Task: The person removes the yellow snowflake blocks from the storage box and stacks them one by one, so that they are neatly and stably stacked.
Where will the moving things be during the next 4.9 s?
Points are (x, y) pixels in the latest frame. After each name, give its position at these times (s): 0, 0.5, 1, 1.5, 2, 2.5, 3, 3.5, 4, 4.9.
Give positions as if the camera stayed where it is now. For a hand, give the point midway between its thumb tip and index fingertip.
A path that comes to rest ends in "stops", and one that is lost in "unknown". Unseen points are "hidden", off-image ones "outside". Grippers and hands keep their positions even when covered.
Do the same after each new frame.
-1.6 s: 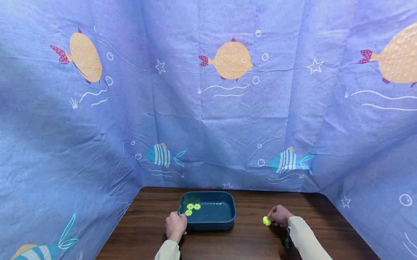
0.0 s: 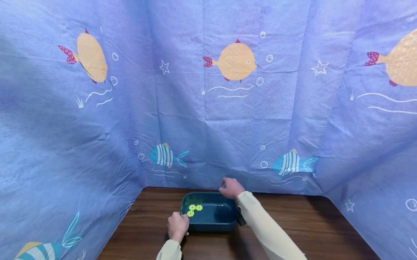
yellow snowflake block: (199, 207) (199, 208) hidden hidden hidden (226, 199) (257, 195) (271, 213) (269, 219) (269, 220)
right hand: (221, 191) (198, 214) (210, 220) (215, 217) (216, 219) (225, 200) (259, 197) (276, 214) (275, 221) (274, 221)

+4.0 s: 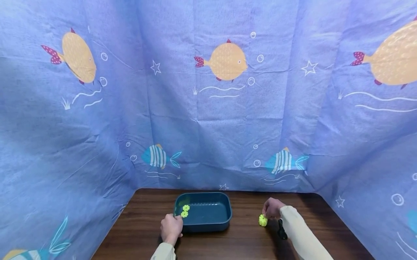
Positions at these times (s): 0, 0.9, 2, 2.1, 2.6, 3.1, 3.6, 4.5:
right hand: (268, 219) (268, 219) (267, 222) (268, 222) (267, 221) (267, 220) (249, 204) (185, 221)

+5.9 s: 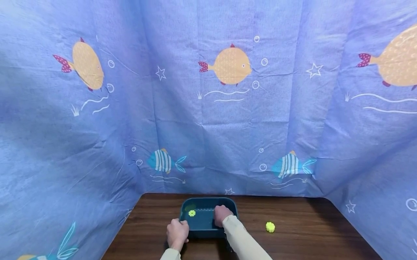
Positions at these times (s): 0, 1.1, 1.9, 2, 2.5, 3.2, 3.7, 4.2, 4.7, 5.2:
yellow snowflake block: hidden (252, 199) (268, 223) (269, 223) (270, 224) stops
right hand: (217, 223) (254, 201) (274, 222) (275, 224) (276, 225) (275, 226) (275, 226) (275, 226) (260, 209) (217, 201)

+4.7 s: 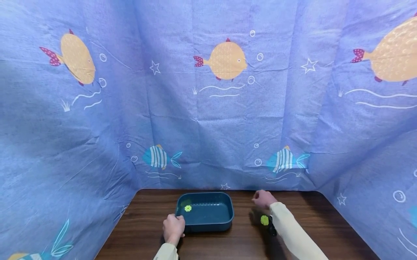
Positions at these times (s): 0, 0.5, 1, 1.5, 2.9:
yellow snowflake block: (188, 208) (188, 208) (188, 208) (190, 209) (242, 190)
right hand: (255, 204) (213, 197) (190, 214) (191, 215) (244, 192)

